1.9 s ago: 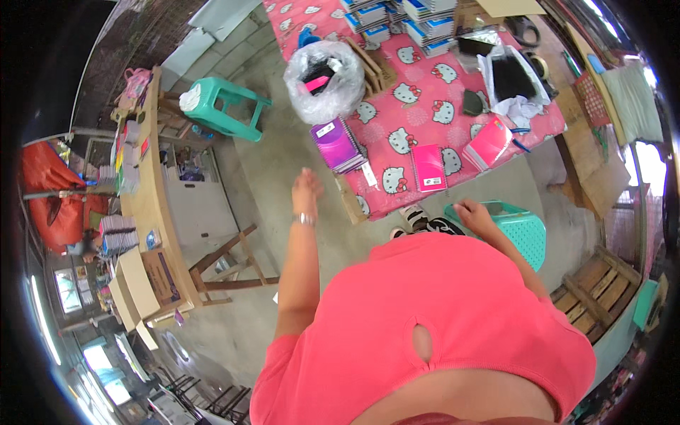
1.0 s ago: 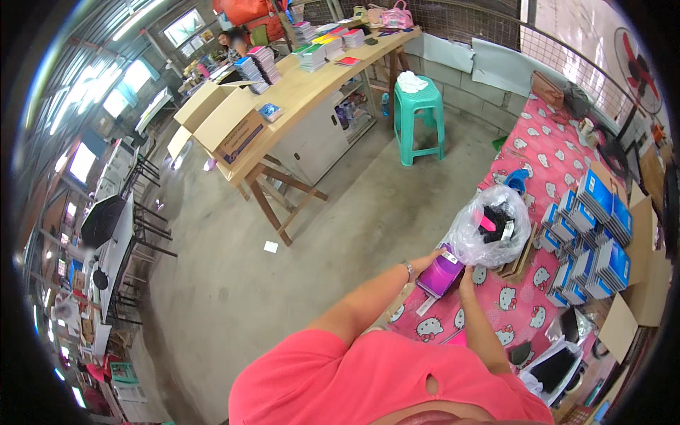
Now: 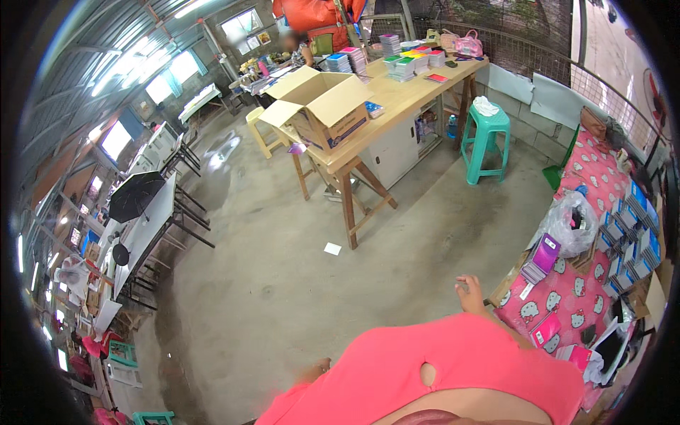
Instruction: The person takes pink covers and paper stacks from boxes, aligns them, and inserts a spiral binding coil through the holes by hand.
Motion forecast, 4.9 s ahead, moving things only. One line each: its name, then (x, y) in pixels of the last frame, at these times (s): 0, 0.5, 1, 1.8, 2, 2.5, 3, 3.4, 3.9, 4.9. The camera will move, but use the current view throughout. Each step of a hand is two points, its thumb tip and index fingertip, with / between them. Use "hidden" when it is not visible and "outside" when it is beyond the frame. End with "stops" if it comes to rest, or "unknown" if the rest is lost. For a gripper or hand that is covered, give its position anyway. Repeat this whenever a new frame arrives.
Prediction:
left hand: (334, 357)/(334, 363) (337, 358)/(340, 362) (323, 303)/(327, 307) (324, 287)/(328, 289) (342, 296)/(347, 296) (337, 347)/(341, 349) (359, 361)/(360, 361) (406, 371)/(403, 369) (480, 299)/(478, 299) (517, 236)/(511, 225)
right hand: (459, 287)/(461, 278) (404, 282)/(403, 278) (384, 255)/(384, 253) (442, 300)/(445, 305) (440, 329)/(444, 326) (437, 388)/(439, 389) outside/(413, 424) outside (490, 414)/(493, 413) (493, 412)/(492, 411)

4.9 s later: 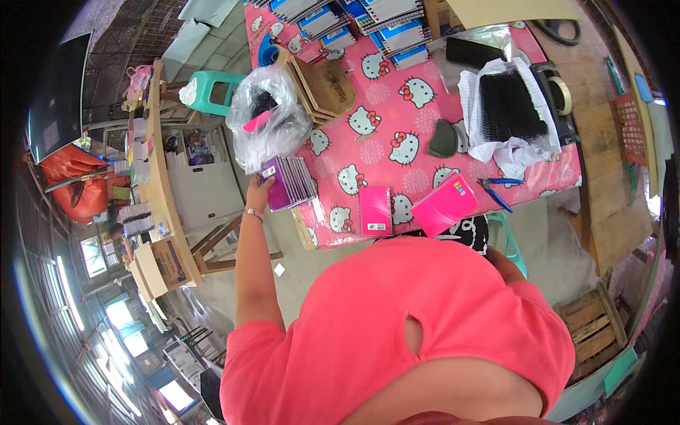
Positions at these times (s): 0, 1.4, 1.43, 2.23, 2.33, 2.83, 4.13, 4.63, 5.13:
black spiral coil: hidden hidden hidden hidden hidden (483, 177) (471, 210) stops
left hand: (274, 173)/(266, 167) (371, 229)/(365, 211) (370, 229)/(364, 211) (420, 221)/(416, 208) (457, 216)/(457, 202) (444, 205)/(446, 193) (443, 214)/(446, 203) (445, 212)/(447, 202) (450, 215)/(449, 205)
right hand: (479, 249)/(481, 244) (492, 100)/(497, 91) (487, 101)/(494, 91) (492, 85)/(495, 83) (500, 81)/(500, 82) (490, 180)/(482, 166) (471, 209)/(464, 208) (468, 213)/(463, 208) (467, 202)/(457, 191)

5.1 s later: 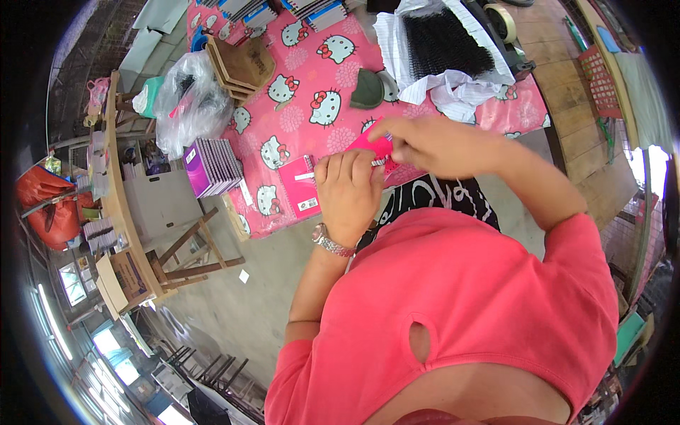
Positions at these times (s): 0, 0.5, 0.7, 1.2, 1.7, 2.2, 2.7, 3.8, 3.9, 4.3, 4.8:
pink notebook: (374, 163) (358, 160) (362, 164) (360, 166) (364, 165) (362, 165) (363, 153) (359, 143) stops
black spiral coil: (394, 158) (406, 152) (420, 160) (404, 165) (392, 161) (382, 163) (362, 147) (353, 135) (355, 135) stops
dark green pad: (367, 89) (370, 96) (401, 142) (388, 139) (370, 143) (351, 148) (368, 96) stops
blue-handled cutting pliers: (447, 139) (447, 139) (447, 139) (447, 139) (447, 139) (447, 139) (447, 139) (447, 139) (438, 140) (459, 141) (368, 184)
left hand: (376, 169)/(371, 155) (366, 166)/(355, 152) (372, 171)/(359, 157) (375, 173)/(357, 155) (354, 170)/(338, 158) (342, 172)/(331, 160) (338, 162)/(327, 155) stops
right hand: (392, 145)/(378, 135) (376, 104)/(365, 86) (398, 148)/(375, 137) (407, 172)/(376, 160) (388, 161)/(363, 155) (362, 163)/(349, 154) (350, 96)/(351, 77) (428, 125)/(432, 111) (439, 146)/(442, 121) (445, 154)/(456, 114) (385, 202)/(364, 161)

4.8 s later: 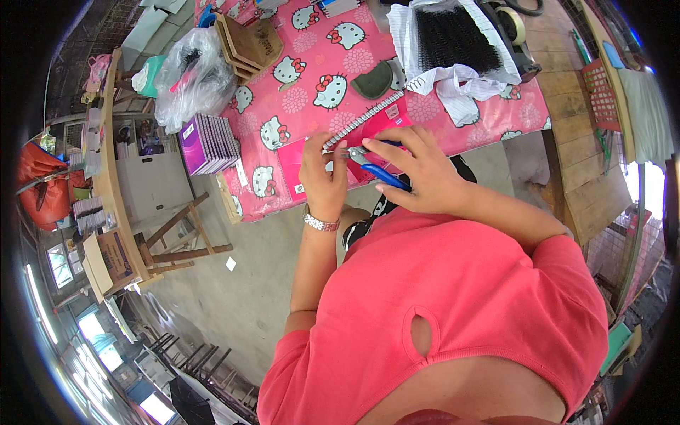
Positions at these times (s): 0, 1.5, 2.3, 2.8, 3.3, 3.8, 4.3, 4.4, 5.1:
pink notebook: (369, 123) (299, 168) stops
pink notebook: (388, 130) (388, 130) (380, 126) (385, 122) (386, 121) (352, 127) (337, 133) (346, 130) (368, 137)
black spiral coil: (364, 118) (316, 165) stops
black spiral coil: hidden hidden (456, 68) (413, 123) (413, 126) (416, 131) (426, 133) (429, 131) (426, 146)
dark green pad: (373, 81) (373, 81) (373, 81) (373, 81) (373, 81) (373, 81) (367, 83) (370, 81) (407, 123)
blue-handled cutting pliers: (374, 163) (450, 130) stops
left hand: (339, 143)/(332, 137) (290, 190)/(282, 188) (380, 161)/(385, 142) (375, 131)/(367, 120) (376, 133)/(368, 121) (394, 136)/(389, 121) (397, 141)/(388, 127) (387, 138)/(374, 123) (390, 150)/(372, 131)
right hand: (386, 186)/(369, 142) (447, 44)/(455, 34) (463, 63)/(441, 49) (407, 119)/(393, 109) (412, 125)/(400, 112) (416, 135)/(403, 108) (365, 88)/(365, 68) (370, 90)/(370, 68) (431, 136)/(400, 124)

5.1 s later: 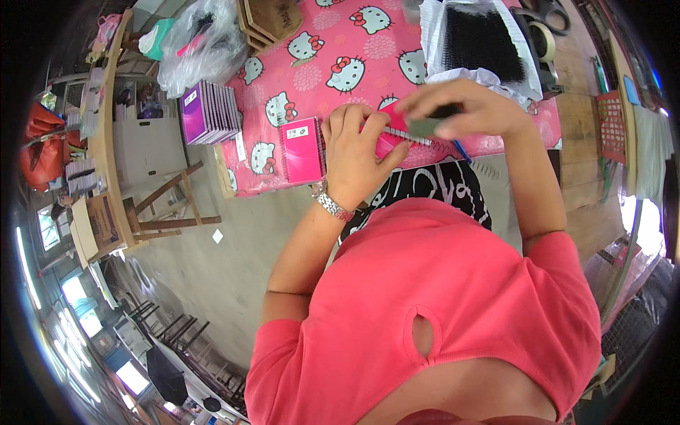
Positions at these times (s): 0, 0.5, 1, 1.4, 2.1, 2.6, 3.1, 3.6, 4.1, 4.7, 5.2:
pink notebook: (390, 132) (377, 131) (379, 129) (386, 116) (384, 120) (290, 128) (305, 148) (305, 148) (325, 148) stops
pink notebook: (391, 146) (391, 146) (391, 146) (391, 146) (391, 146) (391, 146) (391, 146) (391, 146) (402, 125) (392, 131) (394, 142)
black spiral coil: (441, 148) (405, 134) (385, 123) (383, 109) (377, 113) (287, 126) (318, 154) (316, 151) (327, 151) hidden hidden
black spiral coil: hidden hidden hidden hidden hidden hidden hidden hidden hidden (431, 131) (426, 145)
dark green pad: (428, 122) (405, 103) (382, 69) (393, 78) stops
blue-handled cutting pliers: (460, 149) (460, 149) (460, 149) (449, 129) (388, 163) (460, 121) (489, 142) stops
left hand: (402, 145)/(387, 123) (379, 138)/(364, 117) (364, 131)/(354, 119) (346, 139)/(342, 125) (347, 143)/(345, 127) (260, 139)/(260, 119) (305, 149)/(289, 129) (303, 150)/(286, 131) (397, 154)/(401, 137) (375, 140)/(374, 125) (384, 147)/(379, 133)
right hand: (452, 140)/(420, 122) (424, 120)/(390, 102) (381, 85)/(376, 69) (451, 141)/(451, 118) (391, 187)/(381, 147) (440, 151)/(441, 114) (478, 50)/(485, 40) (467, 40)/(471, 34) (460, 29)/(463, 20) (420, 134)/(409, 116) (418, 144)/(415, 134)

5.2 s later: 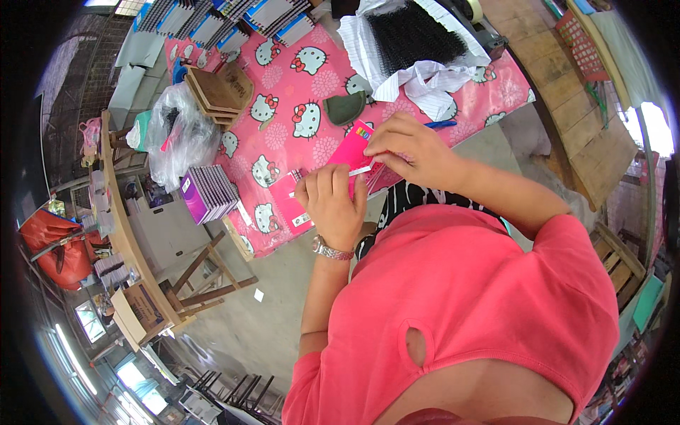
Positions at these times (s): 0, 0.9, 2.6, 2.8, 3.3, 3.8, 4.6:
pink notebook: (353, 172) (362, 169) (347, 176) (341, 176) (335, 179) (338, 176) (330, 154)
black spiral coil: (387, 161) (391, 160) (386, 169) (382, 165) (367, 167) (357, 167) (328, 147)
dark green pad: (344, 108) (344, 108) (371, 148) (362, 146) (339, 163) (322, 123) (351, 101)
blue-handled cutting pliers: (440, 124) (440, 124) (440, 124) (440, 124) (440, 124) (440, 124) (370, 179)
left hand: (356, 176)/(345, 166) (374, 172)/(363, 158) (359, 181)/(341, 167) (340, 181)/(324, 171) (335, 183)/(321, 174) (333, 182)/(317, 173) (320, 180)/(312, 169)
right hand: (380, 163)/(372, 156) (383, 161)/(375, 144) (389, 158)/(360, 154) (373, 152)/(344, 149) (347, 169)/(323, 166) (331, 145)/(321, 132) (380, 190)/(365, 159)

